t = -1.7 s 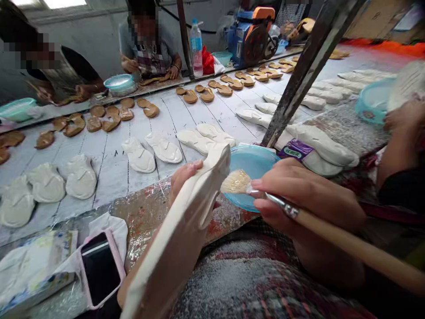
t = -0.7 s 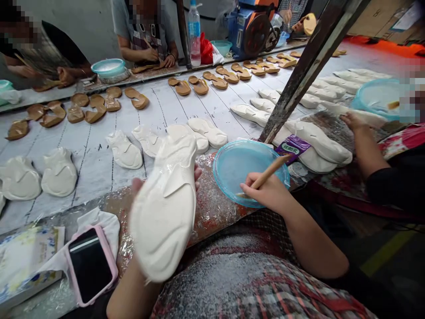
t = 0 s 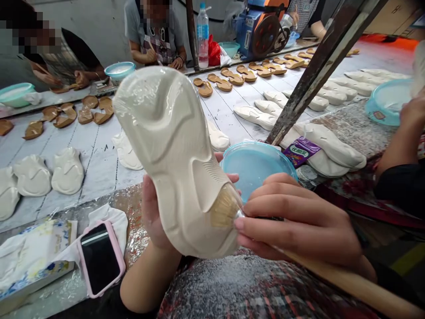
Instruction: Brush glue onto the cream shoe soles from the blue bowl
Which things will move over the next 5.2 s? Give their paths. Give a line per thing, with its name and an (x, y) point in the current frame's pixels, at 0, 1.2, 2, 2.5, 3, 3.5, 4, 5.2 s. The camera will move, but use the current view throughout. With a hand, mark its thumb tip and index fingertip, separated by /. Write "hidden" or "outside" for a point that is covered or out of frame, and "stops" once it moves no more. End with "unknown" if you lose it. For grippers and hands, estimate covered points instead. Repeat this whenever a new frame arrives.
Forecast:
wooden-handled glue brush: (312, 264) (310, 252) (278, 281) (319, 194) (286, 179) (317, 202) (304, 287) (351, 154)
cream shoe sole: (176, 164) (192, 174) (99, 169) (74, 161) stops
cream shoe sole: (196, 136) (196, 136) (196, 136) (175, 143) (164, 147) (212, 179) (154, 136) (190, 167)
left hand: (146, 171)/(213, 153) (158, 159)/(182, 142) (87, 177)/(119, 154) (181, 141)/(177, 142) (153, 147)/(174, 143) (181, 178)/(230, 174) (164, 166)/(200, 147) (159, 163)/(218, 158)
right hand: (236, 231)/(238, 229) (232, 235)/(234, 231) (259, 284)/(259, 260) (257, 184)/(261, 191) (246, 183)/(258, 196) (240, 201)/(246, 195) (237, 267)/(244, 252) (261, 175)/(269, 190)

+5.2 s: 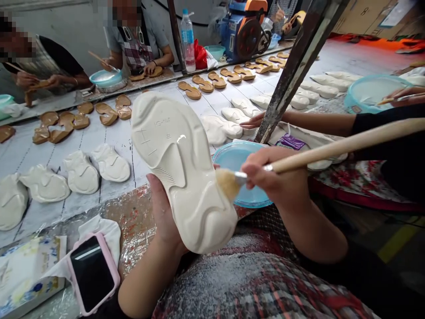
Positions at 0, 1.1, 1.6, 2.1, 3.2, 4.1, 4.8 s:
wooden-handled glue brush: (319, 153) (301, 224) (307, 257) (260, 175) (304, 279) (300, 252) (298, 195)
cream shoe sole: (181, 173) hidden (191, 234) hidden (155, 181) (152, 197) (106, 178)
right hand: (243, 177)/(254, 190) (234, 194)/(235, 187) (250, 261)/(248, 247) (238, 187)/(249, 194) (242, 283)/(243, 268) (232, 247)/(233, 240) (244, 187)/(247, 190)

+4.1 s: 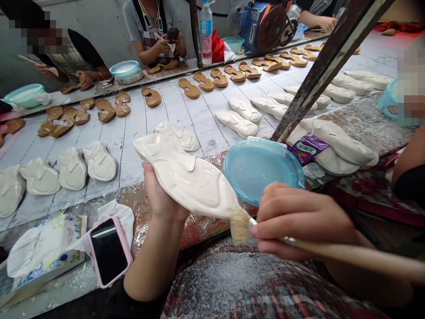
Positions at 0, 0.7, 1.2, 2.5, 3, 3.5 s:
wooden-handled glue brush: (325, 251) (319, 194) (295, 175) (313, 289) (330, 252) (344, 160)
cream shoe sole: (186, 175) (130, 162) (114, 158) stops
cream shoe sole: (179, 138) (179, 138) (157, 142) (159, 134) (192, 165) (191, 163)
right hand: (248, 239)/(249, 232) (258, 182)/(261, 186) (254, 178)/(263, 190) (259, 274)/(253, 249) (260, 248)/(255, 234) (276, 166)/(274, 188)

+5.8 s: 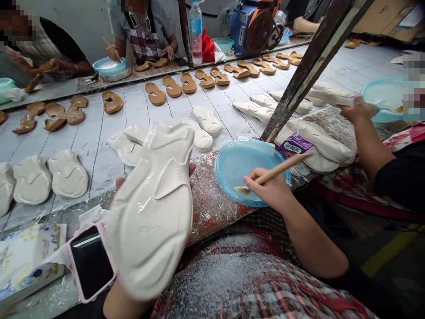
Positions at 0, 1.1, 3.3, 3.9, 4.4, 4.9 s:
wooden-handled glue brush: (274, 172) (318, 270) (297, 177) (320, 185) (292, 268) (317, 244)
cream shoe sole: (156, 208) (166, 160) (50, 175) stops
cream shoe sole: (199, 136) hidden (172, 143) (193, 177) (183, 158) (183, 161)
left hand: (132, 172)/(176, 159) (132, 168)/(217, 157) (175, 133)/(177, 135) (170, 173)/(209, 174) (167, 178)/(219, 160) unknown
right hand: (243, 180)/(252, 189) (249, 254)/(249, 254) (243, 182)/(249, 190) (250, 190)/(252, 193) (227, 230)/(230, 223) (234, 247)/(239, 238)

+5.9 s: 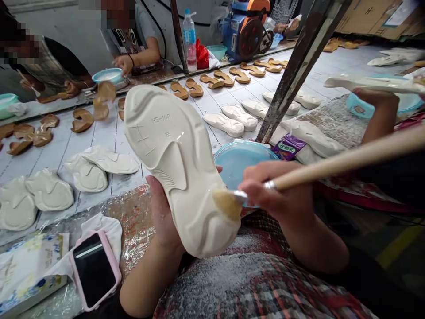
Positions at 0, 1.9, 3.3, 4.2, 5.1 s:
wooden-handled glue brush: (319, 168) (260, 173) (307, 259) (307, 251) (303, 215)
cream shoe sole: (179, 170) hidden (180, 179) (189, 183) (174, 176)
right hand: (244, 177)/(252, 195) (238, 184)/(249, 191) (255, 282)/(258, 264) (264, 270)/(257, 256) (227, 217)/(230, 211)

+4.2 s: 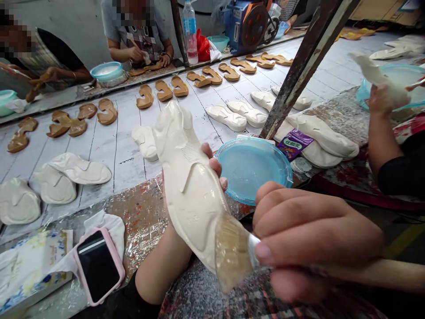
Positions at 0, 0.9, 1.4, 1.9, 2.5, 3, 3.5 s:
wooden-handled glue brush: (325, 269) (316, 221) (303, 184) (294, 168) (312, 184) (291, 266) (311, 241)
cream shoe sole: (189, 184) (171, 180) (119, 170) (91, 164) stops
cream shoe sole: (146, 142) (146, 142) (146, 142) (162, 153) (185, 170) (175, 163) (162, 153)
left hand: (169, 163)/(206, 148) (137, 163)/(166, 141) unknown
right hand: (275, 289)/(265, 268) (230, 219)/(234, 213) (242, 181)/(245, 184) (244, 176)/(254, 186) (249, 195)/(249, 193) (226, 239)/(228, 230) (241, 245)/(243, 236)

